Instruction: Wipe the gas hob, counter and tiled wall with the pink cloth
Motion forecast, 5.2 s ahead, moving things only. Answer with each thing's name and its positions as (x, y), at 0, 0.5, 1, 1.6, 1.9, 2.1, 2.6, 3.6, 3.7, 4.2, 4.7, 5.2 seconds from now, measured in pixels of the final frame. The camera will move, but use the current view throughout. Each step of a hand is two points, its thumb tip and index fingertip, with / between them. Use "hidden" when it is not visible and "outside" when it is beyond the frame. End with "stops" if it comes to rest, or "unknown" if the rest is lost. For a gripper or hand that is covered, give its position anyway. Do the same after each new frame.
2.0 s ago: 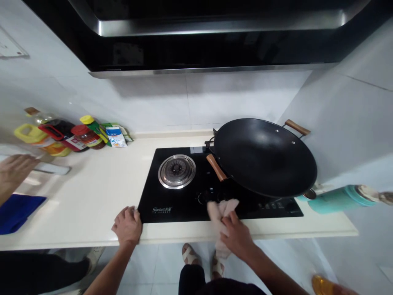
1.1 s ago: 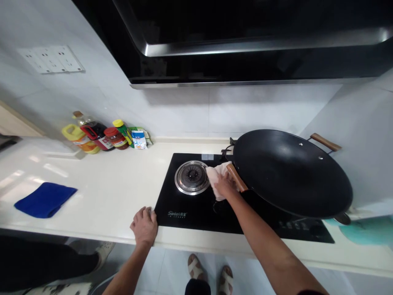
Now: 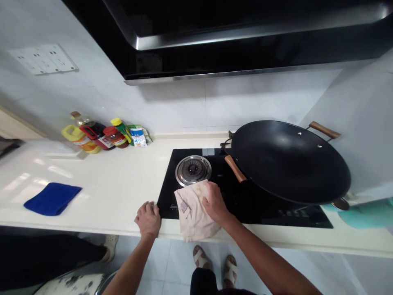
pink cloth: (195, 211) (187, 211) (220, 222) (279, 215) (305, 226) (310, 230) (216, 227) (165, 207) (147, 207) (155, 216) (158, 207) (165, 168)
left hand: (155, 206)/(154, 203) (155, 207)/(153, 204) (155, 203)/(153, 202) (156, 201)/(152, 201) (156, 201)/(153, 200) (156, 201)/(154, 200) (159, 204)/(158, 200) (140, 232)/(145, 221) (145, 228)/(151, 215) (170, 219)/(171, 205) (172, 204)/(173, 192) (177, 163)/(174, 156)
right hand: (204, 198)/(201, 182) (175, 220)/(177, 200) (212, 237)/(207, 220) (278, 216)/(275, 205) (305, 222)/(308, 214) (308, 224)/(318, 220) (210, 225)/(215, 216) (157, 217)/(160, 203) (154, 218)/(152, 209) (252, 232)/(251, 227) (255, 217)/(262, 215) (254, 216)/(265, 216)

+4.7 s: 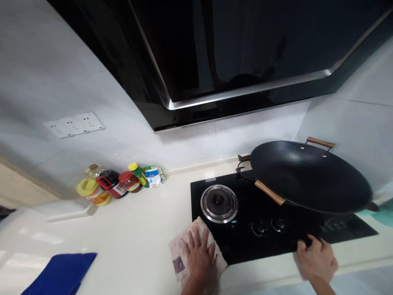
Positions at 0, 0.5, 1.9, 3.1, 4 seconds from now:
pink cloth: (195, 252) (190, 207) (245, 212) (206, 183) (202, 238)
left hand: (210, 245)/(206, 230) (201, 195)/(195, 188) (261, 214)/(253, 199) (214, 181)/(213, 174) (213, 237)/(209, 222)

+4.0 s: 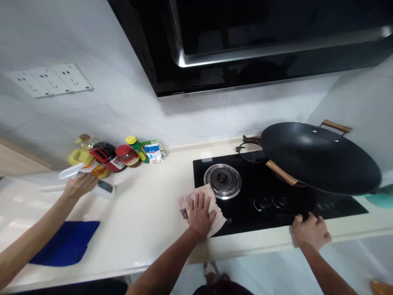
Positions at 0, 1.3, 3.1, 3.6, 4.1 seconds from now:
pink cloth: (201, 211) (231, 211) (142, 235) stops
white spray bottle: (98, 186) (98, 186) (81, 184) (91, 179) (129, 191)
left hand: (214, 211)/(210, 197) (214, 236)/(215, 223) (115, 190)/(109, 187) (121, 187)/(119, 182) (154, 199)/(144, 190)
right hand: (301, 213)/(308, 211) (235, 211)/(237, 196) unknown

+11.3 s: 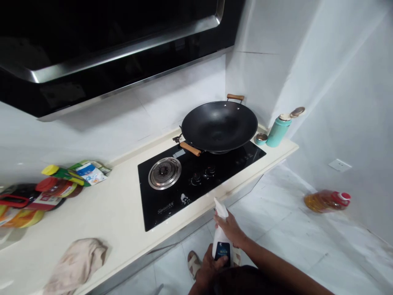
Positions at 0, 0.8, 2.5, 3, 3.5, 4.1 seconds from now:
white spray bottle: (221, 241) (221, 218) (209, 213) (201, 215) (202, 218) (197, 224)
left hand: (229, 259)/(223, 249) (226, 234)/(220, 230) unknown
right hand: (214, 216)/(216, 216) (216, 193)/(217, 192) (213, 186)/(213, 185) (204, 187)/(204, 187) (205, 189)/(206, 188) (183, 202)/(188, 193)

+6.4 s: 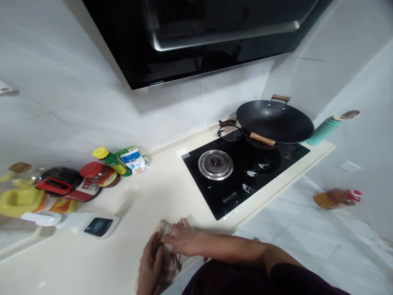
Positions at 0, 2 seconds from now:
pink cloth: (165, 250) (179, 256)
left hand: (159, 248)/(156, 234) (170, 233)/(182, 225)

